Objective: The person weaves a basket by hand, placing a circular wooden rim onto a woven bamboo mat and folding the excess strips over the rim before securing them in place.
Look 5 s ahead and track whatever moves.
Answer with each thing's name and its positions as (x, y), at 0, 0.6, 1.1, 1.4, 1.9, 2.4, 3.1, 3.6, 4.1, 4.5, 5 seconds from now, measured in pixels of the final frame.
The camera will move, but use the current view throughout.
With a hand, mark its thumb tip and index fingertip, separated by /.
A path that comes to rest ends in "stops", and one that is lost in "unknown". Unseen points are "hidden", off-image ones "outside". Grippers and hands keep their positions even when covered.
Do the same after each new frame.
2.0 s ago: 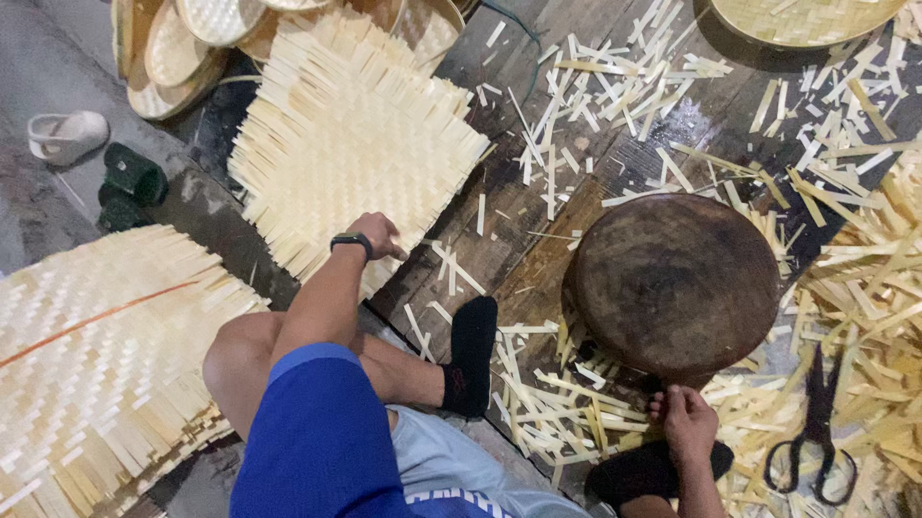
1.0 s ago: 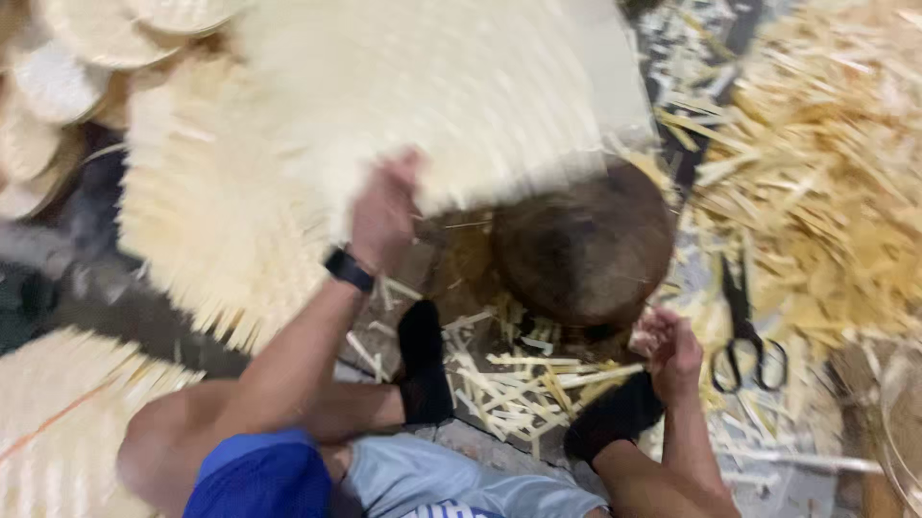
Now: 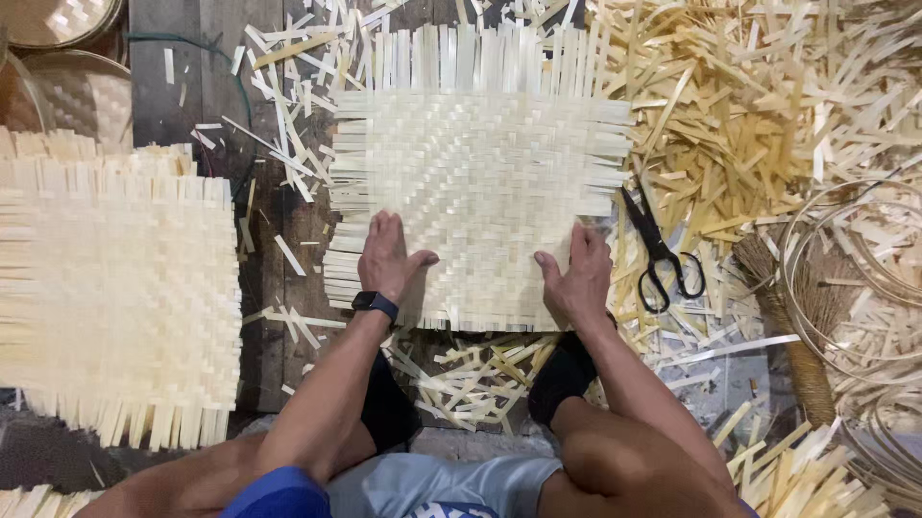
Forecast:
thin bamboo hoop: hidden hidden hidden (913, 207) outside (612, 203) (529, 212) (497, 202) stops
left hand: (436, 259)/(393, 216) (467, 313)/(487, 255) (456, 307)/(477, 250) (450, 310)/(473, 248) (638, 300)/(658, 223) (375, 153)/(409, 173) (332, 189)/(371, 216) (357, 212)/(361, 191) (397, 229)/(387, 216) (396, 220)/(389, 209) (397, 226)/(394, 217)
right hand: (539, 255)/(580, 219) (547, 255)/(582, 223) (626, 245)/(650, 224) (763, 278)/(792, 272) (872, 332)/(851, 315) (902, 130)/(781, 145) (741, 204)/(693, 241) (622, 218)/(633, 201) (591, 220)/(599, 205) (590, 217)/(599, 209) (596, 221)/(599, 216)

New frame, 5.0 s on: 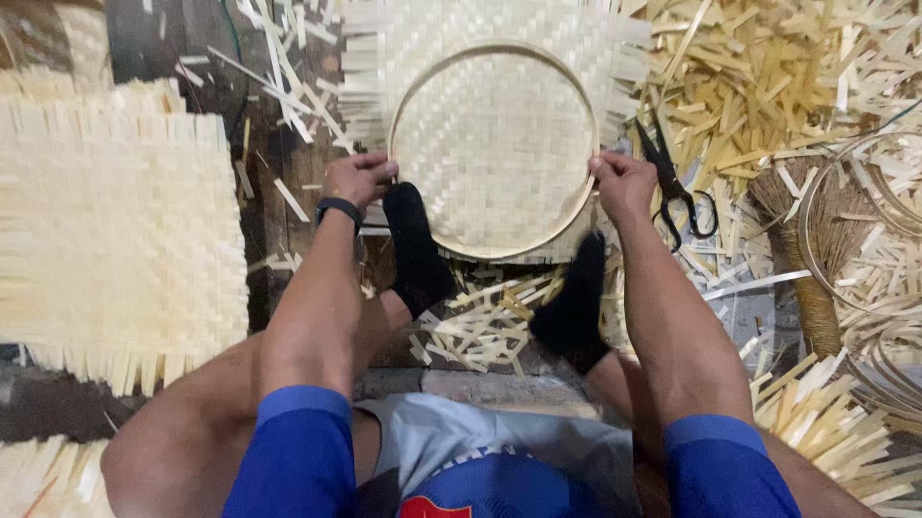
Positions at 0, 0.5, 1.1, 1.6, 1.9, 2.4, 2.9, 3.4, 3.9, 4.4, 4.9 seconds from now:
square woven bamboo mat: (493, 127) (493, 127) (493, 127) (485, 107) (481, 119) (482, 134) (478, 147) (493, 145) (503, 128) (484, 166) (535, 190)
thin bamboo hoop: (494, 150) (487, 155) (491, 149) (489, 148) (482, 149) (481, 155) (485, 160) (493, 156) (503, 130) (484, 173) hidden
left hand: (391, 170)/(387, 162) (403, 114)/(386, 90) (476, 57)/(478, 53) (483, 50)/(472, 75) (482, 53)/(466, 83) (474, 55)/(462, 77) (408, 104)/(406, 140) (425, 81)/(417, 94) (389, 120)/(360, 104) (387, 136)/(382, 142) (335, 117)/(356, 108)
right hand: (594, 163)/(597, 158) (489, 231)/(523, 160) (444, 253)/(435, 210) (506, 53)/(511, 65) (552, 68)/(551, 81) (542, 68)/(548, 78) (459, 60)/(470, 71) (448, 256)/(431, 220) (632, 111)/(638, 99) (563, 170)/(577, 177) (698, 135)/(657, 142)

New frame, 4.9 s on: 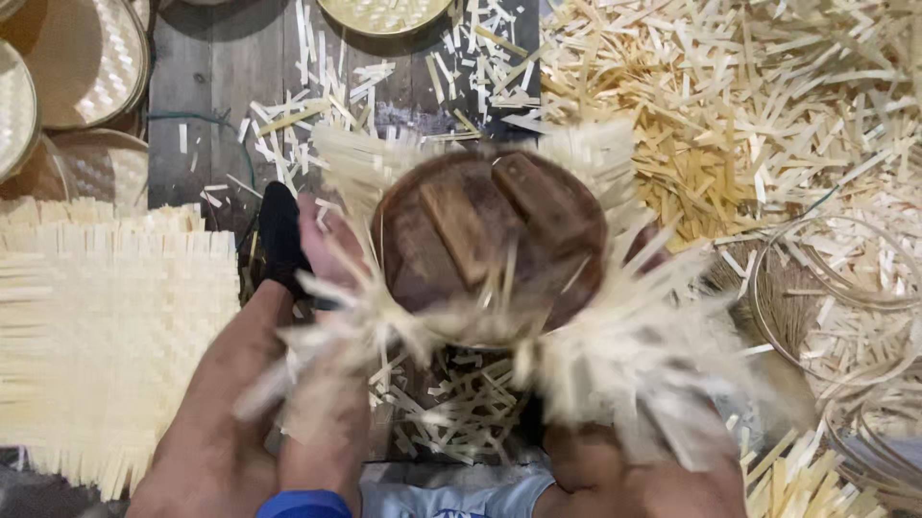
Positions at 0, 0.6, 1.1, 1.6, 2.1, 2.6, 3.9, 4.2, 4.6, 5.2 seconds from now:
square woven bamboo mat: (493, 266) (491, 273) (487, 277) (482, 275) (467, 258) (481, 267) (466, 259) stops
round dark wooden mold: (490, 245) (489, 262) (486, 263) (485, 264) (476, 243) (488, 266) (478, 259) stops
bunch of long bamboo strips: hidden hidden hidden hidden hidden hidden (443, 221) (310, 225) (307, 231) (317, 250)
left hand: (316, 211)/(337, 200) (481, 178)/(465, 140) (526, 219)/(513, 187) (526, 214)/(482, 175) (512, 289)/(492, 219) (485, 328)/(518, 291) (416, 232)/(475, 247) (317, 270)/(298, 272) (322, 272)/(310, 261) (337, 281)/(330, 285)
right hand: (632, 212)/(600, 218) (550, 255)/(576, 243) (540, 251)/(575, 254) (554, 249)/(571, 246) (621, 280)/(609, 276) (550, 263)/(574, 250) (514, 329)/(515, 335) (519, 322)/(518, 321) (519, 330)/(518, 331) (529, 321)/(527, 320)

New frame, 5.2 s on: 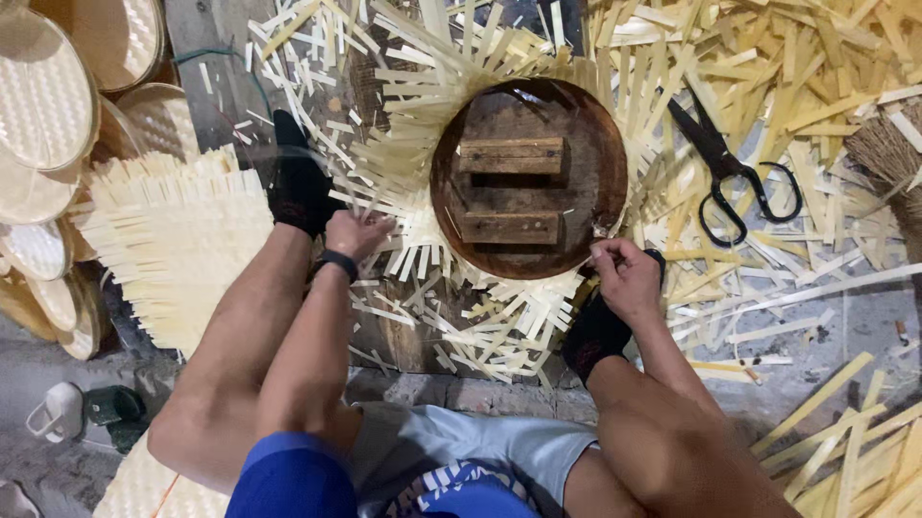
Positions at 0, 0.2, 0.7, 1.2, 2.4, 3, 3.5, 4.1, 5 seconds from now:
large black scissors: (725, 165) (725, 165) (725, 165) (725, 165) (725, 165) (725, 165) (725, 165) (725, 165) (760, 165)
bunch of long bamboo strips: (360, 187) (346, 175) (325, 178) (266, 142) (196, 167) (376, 196) (307, 49) outside hidden
left hand: (385, 217)/(381, 221) (361, 207)/(356, 209) (380, 230)/(366, 233) (209, 161)/(233, 169) (234, 188)/(240, 185) (360, 249)/(362, 246) (395, 152)/(398, 144) (613, 243)/(617, 179) (565, 223)/(562, 176)
right hand: (596, 250)/(596, 248) (596, 250)/(596, 248) (597, 251)/(597, 251) (595, 252)/(594, 253) (613, 249)/(612, 249) (611, 252)/(610, 252) (613, 263)/(608, 225) outside (740, 217)/(772, 193)

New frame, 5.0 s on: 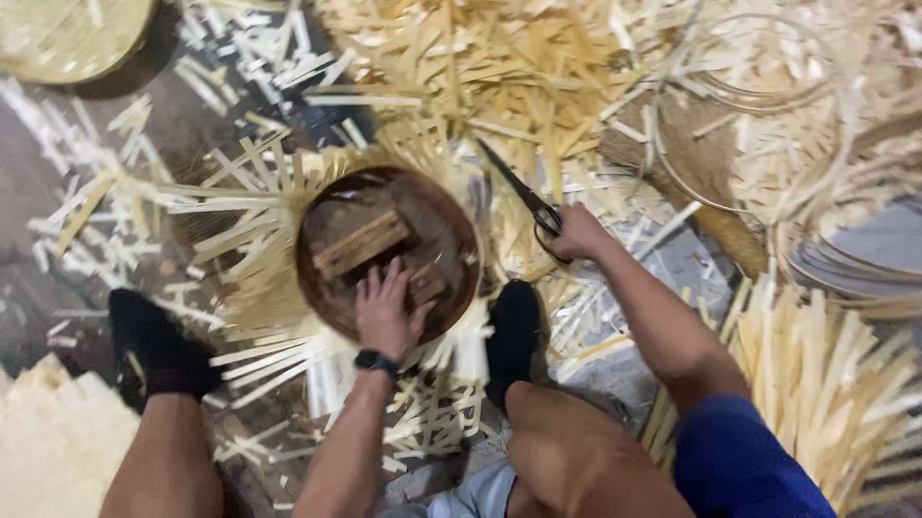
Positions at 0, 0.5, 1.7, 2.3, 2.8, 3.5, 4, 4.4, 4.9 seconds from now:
square woven bamboo mat: (377, 259) (372, 269) (370, 280) (373, 276) (372, 286) (376, 294) (380, 294) (374, 300) (371, 305)
round dark wooden mold: (389, 259) (385, 262) (389, 281) (389, 284) (388, 294) (387, 303) (387, 298) (379, 302) (376, 306)
large black scissors: (539, 210) (492, 234) (485, 213) (461, 203) (464, 216) (479, 216) (480, 211) (475, 215) (477, 218)
left hand: (427, 307)/(406, 272) (432, 306)/(423, 257) (393, 332)/(413, 298) (438, 253)/(347, 270) (450, 280)/(357, 261) (452, 327)/(389, 254) (429, 331)/(413, 267) (410, 327)/(423, 278) (405, 351)/(433, 301)
right hand: (557, 247)/(567, 222) (505, 256)/(535, 248) (504, 228)/(535, 209) (492, 218)/(517, 204) (499, 223)/(519, 212) (506, 229)/(529, 213) (499, 232)/(528, 210) (505, 228)/(529, 207) (491, 221)/(505, 202)

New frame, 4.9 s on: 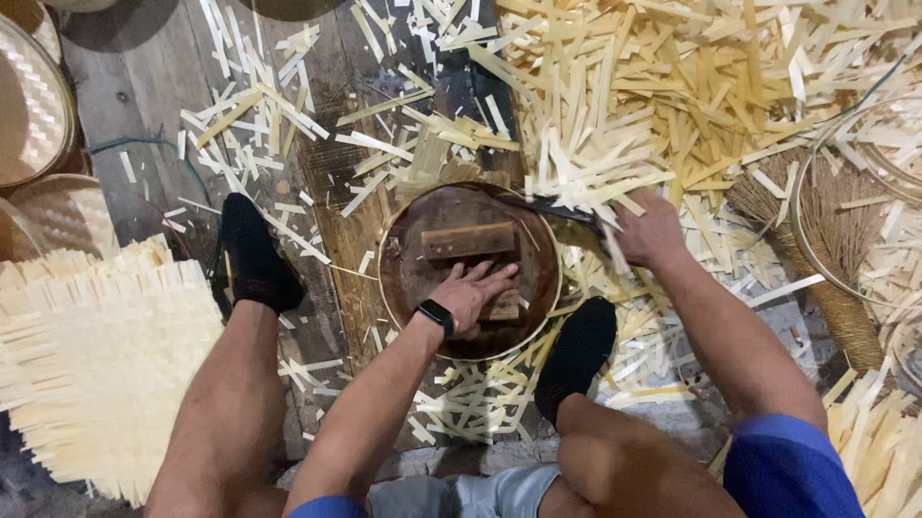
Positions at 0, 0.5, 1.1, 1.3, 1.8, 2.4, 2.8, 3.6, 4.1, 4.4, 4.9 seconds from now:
large black scissors: (591, 217) (582, 223) (547, 219) (556, 218) (545, 215) (555, 219) (563, 223) (654, 183) (664, 192) stops
left hand: (472, 323)/(513, 285) (501, 280)/(435, 254) (525, 274)/(435, 240) (522, 289)/(443, 237) (515, 311)/(456, 239) (494, 337)/(474, 250) (492, 334)/(482, 254) (502, 269)/(498, 240) (529, 213)/(516, 210) (494, 197)/(472, 192) (409, 226)/(402, 226)
right hand: (596, 225)/(614, 211) (605, 221)/(616, 214) (569, 240)/(596, 228) (575, 241)/(605, 238) (571, 229)/(596, 235) (583, 237)/(598, 214) (597, 246)/(613, 230) (650, 226)/(689, 219) (552, 278)/(557, 283) (551, 286)/(561, 288) (555, 293)/(561, 292)

